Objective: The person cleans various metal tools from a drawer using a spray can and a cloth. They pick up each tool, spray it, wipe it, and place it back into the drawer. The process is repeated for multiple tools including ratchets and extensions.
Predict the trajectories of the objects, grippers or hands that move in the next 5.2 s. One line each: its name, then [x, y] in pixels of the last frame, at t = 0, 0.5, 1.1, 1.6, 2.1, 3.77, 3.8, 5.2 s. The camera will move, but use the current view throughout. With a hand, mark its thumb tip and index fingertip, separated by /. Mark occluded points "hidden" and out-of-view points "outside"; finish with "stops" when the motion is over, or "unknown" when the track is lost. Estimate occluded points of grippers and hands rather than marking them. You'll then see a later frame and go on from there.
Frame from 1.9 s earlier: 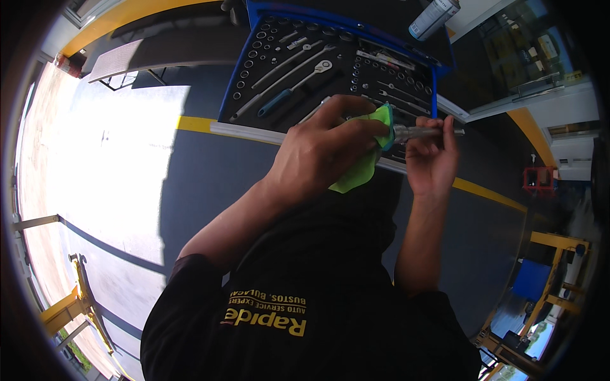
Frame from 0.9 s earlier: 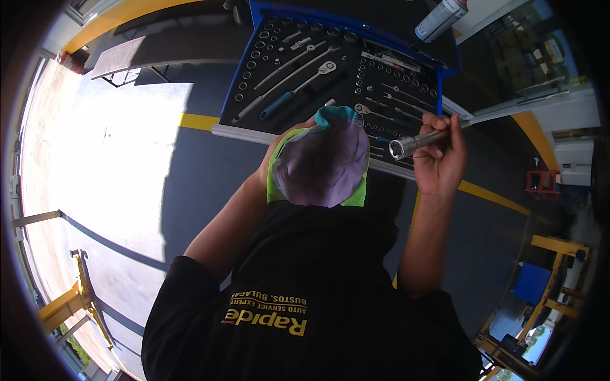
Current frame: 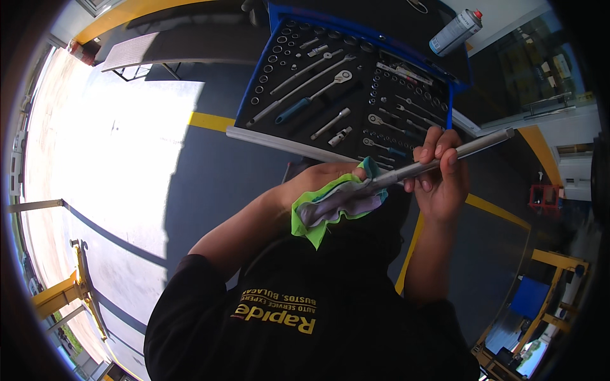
green and purple cleaning cloth: [335, 202] [272, 156] [315, 105] [340, 76] [302, 98] [255, 98] [247, 97] [275, 114]
long chrome extension bar: [440, 160] [342, 118] [429, 119] [409, 153] [413, 154] [411, 155] [411, 155] [332, 106]
left hand: [366, 171]/[377, 179] [279, 140]/[272, 130] [325, 80]/[318, 75] [354, 101]/[353, 89] [301, 115]/[307, 108] [260, 105]/[261, 99] [249, 103]/[251, 99] [274, 120]/[278, 116]
right hand: [454, 151]/[438, 152] [355, 106]/[349, 110] [441, 102]/[430, 103] [416, 143]/[405, 143] [414, 142]/[402, 142] [417, 145]/[408, 144] [417, 145]/[407, 144] [334, 108]/[330, 100]

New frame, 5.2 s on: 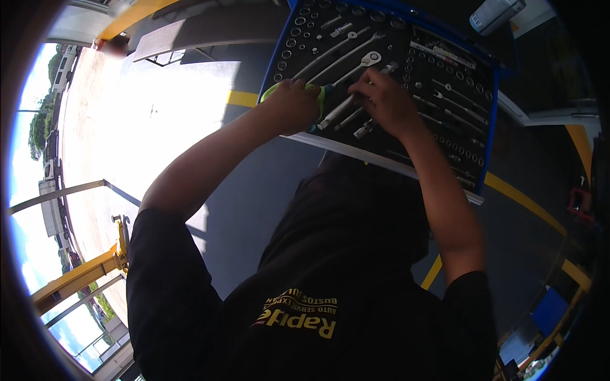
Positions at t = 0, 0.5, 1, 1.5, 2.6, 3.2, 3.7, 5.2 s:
green and purple cleaning cloth: [297, 103] [224, 104] [246, 98] [343, 77] [301, 84] [417, 119] [493, 158] [434, 100]
long chrome extension bar: [356, 96] [339, 89] [333, 92] [372, 90] stops
left hand: [297, 110]/[301, 105] [224, 99]/[229, 89] [228, 98]/[239, 79] [317, 70]/[326, 51] [251, 102]/[251, 91] [258, 113]/[263, 102] [330, 84]/[333, 75] [372, 105]/[376, 96]
right hand: [362, 96]/[356, 88] [357, 100]/[349, 91] [353, 100]/[353, 94] [371, 87]/[363, 82] [302, 101]/[308, 87] [511, 209]/[520, 212] [510, 155]/[499, 151] [445, 87]/[431, 84]

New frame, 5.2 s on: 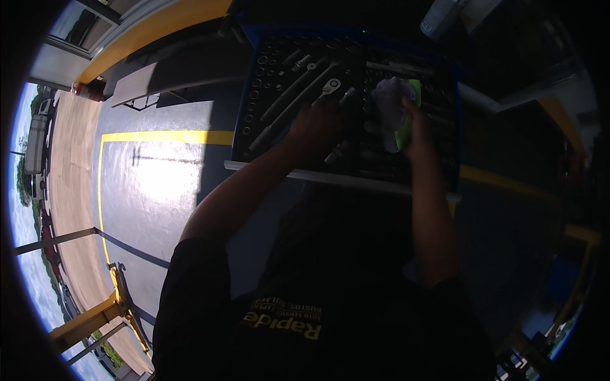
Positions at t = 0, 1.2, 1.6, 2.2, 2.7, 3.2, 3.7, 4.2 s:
green and purple cleaning cloth: [396, 111] [361, 141] [336, 148] [393, 164] [352, 159] [396, 156] [367, 159] [358, 175]
short chrome extension bar: hidden hidden hidden [334, 137] [331, 132] [336, 147] [336, 155] [329, 147]
left hand: [338, 128]/[341, 118] [335, 115]/[336, 92] [317, 114]/[313, 109] [316, 112]/[319, 98] [317, 112]/[317, 110] [300, 136]/[296, 136] [323, 158]/[316, 157] [306, 134]/[300, 129]
right hand: [403, 98]/[391, 97] [358, 122]/[334, 109] [331, 151]/[345, 140] [397, 133]/[367, 140] [360, 153]/[363, 141] [406, 138]/[383, 129] [382, 142]/[366, 142] [370, 164]/[370, 142]

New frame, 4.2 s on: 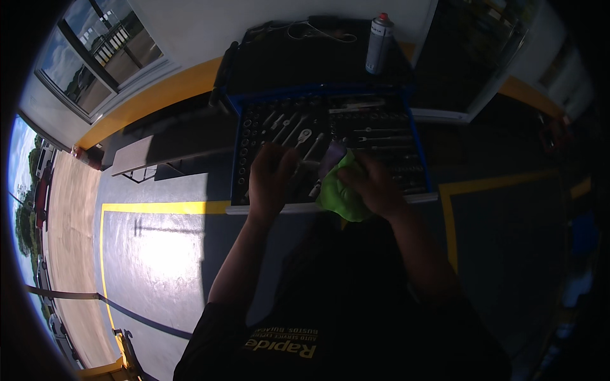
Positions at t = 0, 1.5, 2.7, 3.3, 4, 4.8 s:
green and purple cleaning cloth: [342, 185] [356, 183] [366, 196] [333, 182] [349, 170] [374, 183]
short chrome extension bar: [314, 165] [343, 154] [351, 167] [313, 164] [310, 171] [310, 171]
chrome universal joint socket: [315, 189] [315, 189] [315, 189] [315, 189] [315, 189] [328, 184]
left hand: [294, 159]/[288, 156] [345, 185]/[346, 168] [343, 216]/[345, 202] [305, 190]/[301, 187] [310, 190]/[305, 182] [314, 186]/[308, 179]
right hand: [349, 170]/[346, 158] [360, 146]/[356, 134] [350, 164]/[354, 162] [318, 160]/[324, 154] [337, 155]/[341, 145] [399, 159]/[376, 151]

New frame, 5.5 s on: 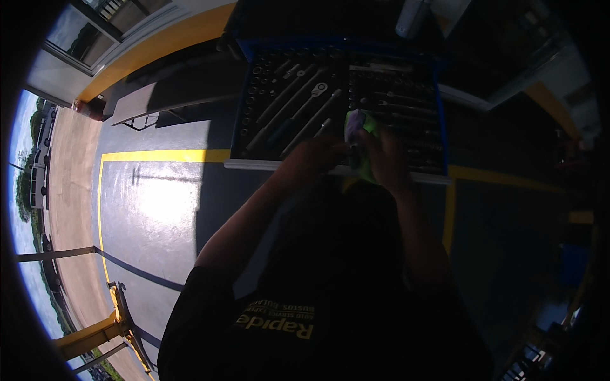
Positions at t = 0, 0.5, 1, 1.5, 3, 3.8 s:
green and purple cleaning cloth: [362, 141] [364, 147] [353, 159] [362, 180] [390, 157] [325, 136]
chrome universal joint socket: [349, 147] [342, 149] [337, 158] [339, 175] hidden [317, 144]
left hand: [341, 155]/[341, 150] [327, 157]/[328, 147] [337, 166]/[341, 156] [335, 181]/[345, 163] [372, 180]/[366, 169] [294, 140]/[303, 150]
right hand: [362, 131]/[363, 126] [370, 148]/[364, 123] [353, 147]/[350, 143] [360, 163]/[353, 157] [386, 141]/[391, 137] [334, 129]/[332, 123]

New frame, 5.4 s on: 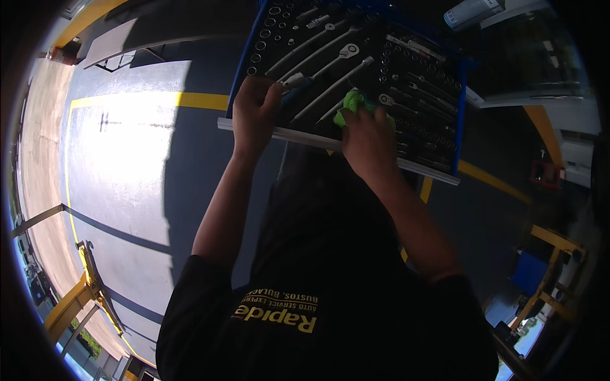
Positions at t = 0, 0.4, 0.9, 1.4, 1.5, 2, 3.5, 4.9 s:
green and purple cleaning cloth: [356, 108] [346, 115] [377, 116] [342, 123] [340, 123] [397, 107] [387, 120] [398, 109]
right hand: [352, 128]/[351, 113] [353, 128]/[349, 114] [379, 111]/[368, 89] [352, 129]/[348, 110] [347, 131]/[342, 113] [392, 98]/[386, 84] [385, 106]/[379, 93] [395, 104]/[393, 89]

